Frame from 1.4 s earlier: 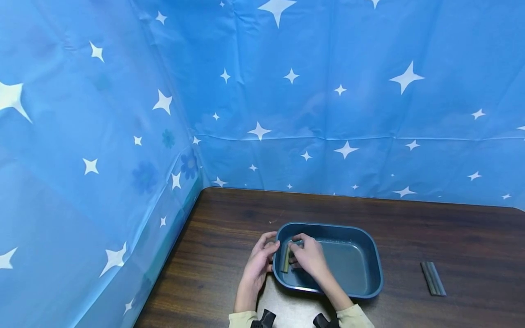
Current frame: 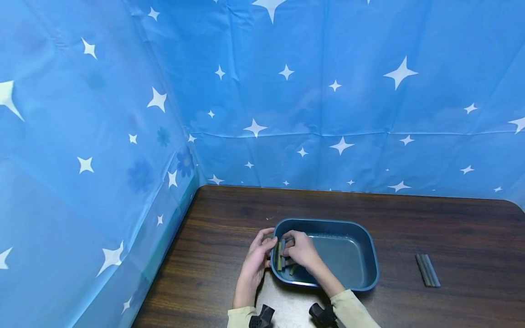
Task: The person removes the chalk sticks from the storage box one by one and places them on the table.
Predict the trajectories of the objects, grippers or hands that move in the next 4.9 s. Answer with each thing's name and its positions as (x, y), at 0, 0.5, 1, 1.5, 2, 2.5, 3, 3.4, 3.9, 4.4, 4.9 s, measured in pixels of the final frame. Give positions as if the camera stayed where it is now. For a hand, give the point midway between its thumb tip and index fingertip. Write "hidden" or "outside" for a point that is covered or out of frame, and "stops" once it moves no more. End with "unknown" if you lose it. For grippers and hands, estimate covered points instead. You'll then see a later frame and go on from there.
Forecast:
blue chalk stick: (283, 252) (303, 245) (324, 241) (346, 240) (375, 240) (406, 244) (429, 251) (438, 262) (441, 270) stops
right hand: (275, 239) (293, 230) (313, 226) (334, 224) (361, 223) (388, 228) (409, 237) (417, 246) (419, 254) (418, 254) (424, 248)

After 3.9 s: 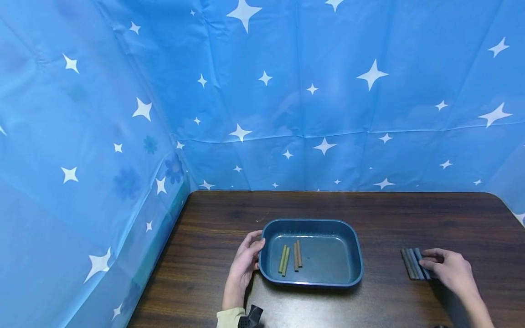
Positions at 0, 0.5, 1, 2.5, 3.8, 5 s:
brown chalk stick: (299, 253) (299, 253) (299, 253) (299, 253) (292, 251) (327, 239)
right hand: (404, 249) (403, 249) (408, 243) (310, 232) (281, 243) (313, 226)

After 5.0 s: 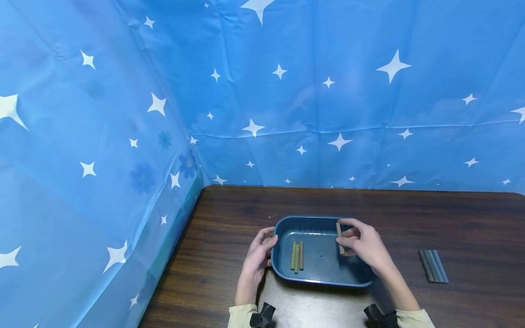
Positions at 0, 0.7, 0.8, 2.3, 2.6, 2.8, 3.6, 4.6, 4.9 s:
brown chalk stick: (340, 238) (400, 239) (404, 240) (447, 268) stops
right hand: (327, 224) (383, 225) (388, 227) (430, 251) (436, 247) (431, 240) (362, 225) (295, 236) (292, 239)

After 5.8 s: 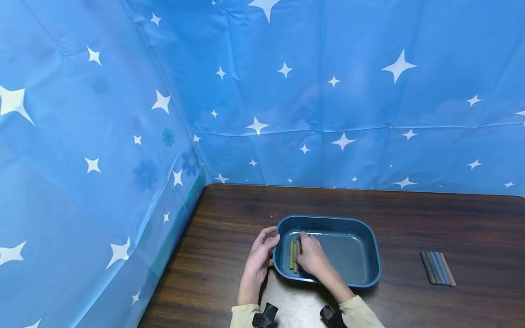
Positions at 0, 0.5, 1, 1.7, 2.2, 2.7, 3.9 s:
brown chalk stick: (299, 251) (302, 245) (328, 238) (381, 236) (401, 239) (427, 247) (462, 270)
right hand: (289, 242) (293, 232) (319, 225) (367, 221) (387, 224) (409, 229) (444, 258)

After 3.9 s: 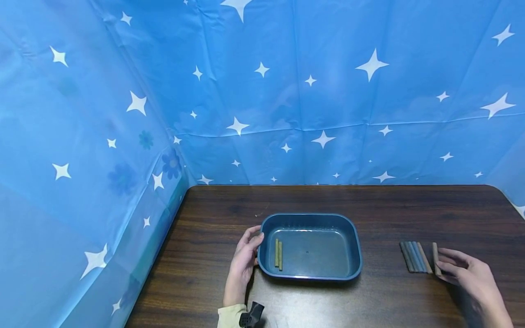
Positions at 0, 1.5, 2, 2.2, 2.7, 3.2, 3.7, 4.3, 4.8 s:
right hand: (420, 248) (405, 234) (379, 226) (369, 224) (340, 223) (317, 228) (303, 231) (288, 237) (279, 238)

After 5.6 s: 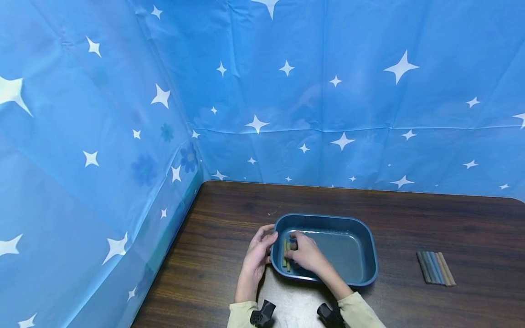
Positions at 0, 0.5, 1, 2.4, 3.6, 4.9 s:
yellow-green chalk stick: (289, 256) (283, 254) (283, 253) (321, 241) (388, 237) (453, 258)
right hand: (279, 239) (274, 242) (277, 240) (309, 225) (372, 221) (433, 242)

